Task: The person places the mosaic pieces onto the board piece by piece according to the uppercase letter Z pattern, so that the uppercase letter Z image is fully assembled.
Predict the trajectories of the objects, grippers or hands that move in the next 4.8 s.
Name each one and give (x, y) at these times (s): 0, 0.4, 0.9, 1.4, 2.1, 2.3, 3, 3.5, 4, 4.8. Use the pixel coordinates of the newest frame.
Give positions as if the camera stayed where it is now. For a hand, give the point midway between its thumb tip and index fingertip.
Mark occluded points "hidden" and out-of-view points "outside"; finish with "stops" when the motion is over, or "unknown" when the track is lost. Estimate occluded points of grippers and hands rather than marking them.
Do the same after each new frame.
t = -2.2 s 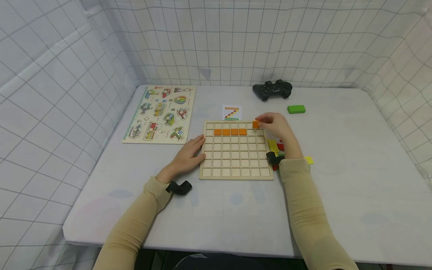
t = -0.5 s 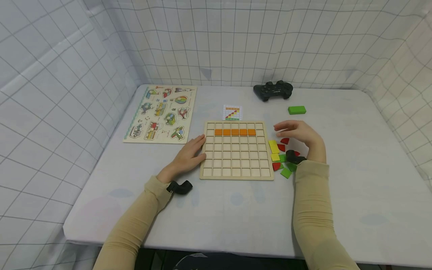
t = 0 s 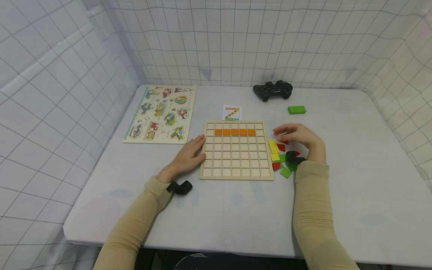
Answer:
yellow square tile: (273, 143) (273, 143) (273, 143) (273, 143) (274, 142) (275, 142) (270, 137) (256, 134) (253, 139) (252, 139)
right hand: (268, 135) (268, 137) (268, 139) (267, 142) (267, 143) (267, 142) (265, 138) (251, 133) (247, 136) (254, 121)

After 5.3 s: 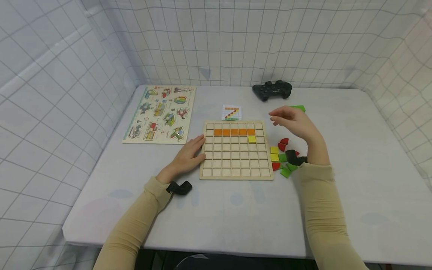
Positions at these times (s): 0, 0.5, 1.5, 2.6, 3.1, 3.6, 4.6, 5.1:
yellow square tile: (274, 150) (274, 150) (274, 150) (274, 150) (275, 150) (276, 149) (266, 143) (246, 146)
right hand: (264, 117) (266, 131) (266, 143) (267, 148) (267, 149) (267, 149) (257, 144) (240, 144)

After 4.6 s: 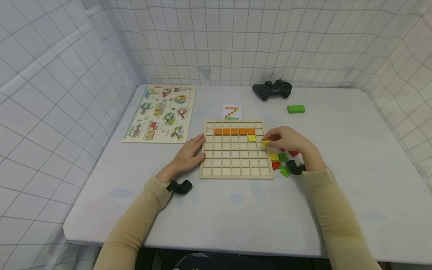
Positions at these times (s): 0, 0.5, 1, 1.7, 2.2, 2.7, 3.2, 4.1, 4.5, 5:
yellow square tile: (266, 143) (246, 145) stops
right hand: (257, 144) (240, 143) (238, 144) (248, 136) (259, 141) (262, 147) (263, 149) (266, 155) stops

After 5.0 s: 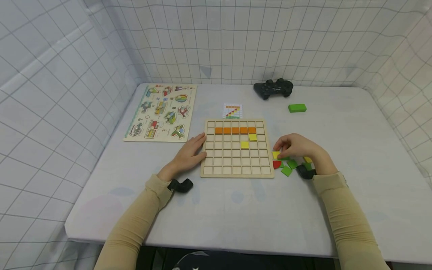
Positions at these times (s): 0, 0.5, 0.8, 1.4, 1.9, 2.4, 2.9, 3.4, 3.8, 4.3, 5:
yellow square tile: (276, 154) (276, 155) (277, 154) (278, 152) (271, 146) (245, 144) (235, 151) stops
right hand: (269, 154) (270, 155) (270, 155) (270, 155) (264, 147) (238, 146) (230, 150) (230, 151) (230, 152) (248, 146) (291, 144)

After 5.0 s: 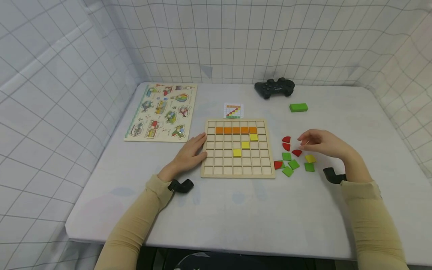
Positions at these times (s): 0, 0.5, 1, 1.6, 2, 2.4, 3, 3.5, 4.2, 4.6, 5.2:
yellow square tile: (311, 158) (311, 158) (311, 158) (311, 158) (310, 158) (310, 158) (310, 157) (302, 155) (247, 146) (227, 155) (228, 161)
right hand: (293, 145) (296, 149) (298, 151) (301, 153) (302, 156) (302, 157) (301, 157) (295, 154) (240, 146) (221, 153) (220, 159)

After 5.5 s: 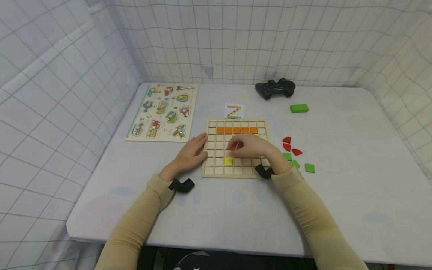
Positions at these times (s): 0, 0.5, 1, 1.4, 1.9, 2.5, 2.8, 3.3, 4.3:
right hand: (223, 153) (247, 139) (270, 143) (276, 148) (278, 150) (278, 154) (279, 155) stops

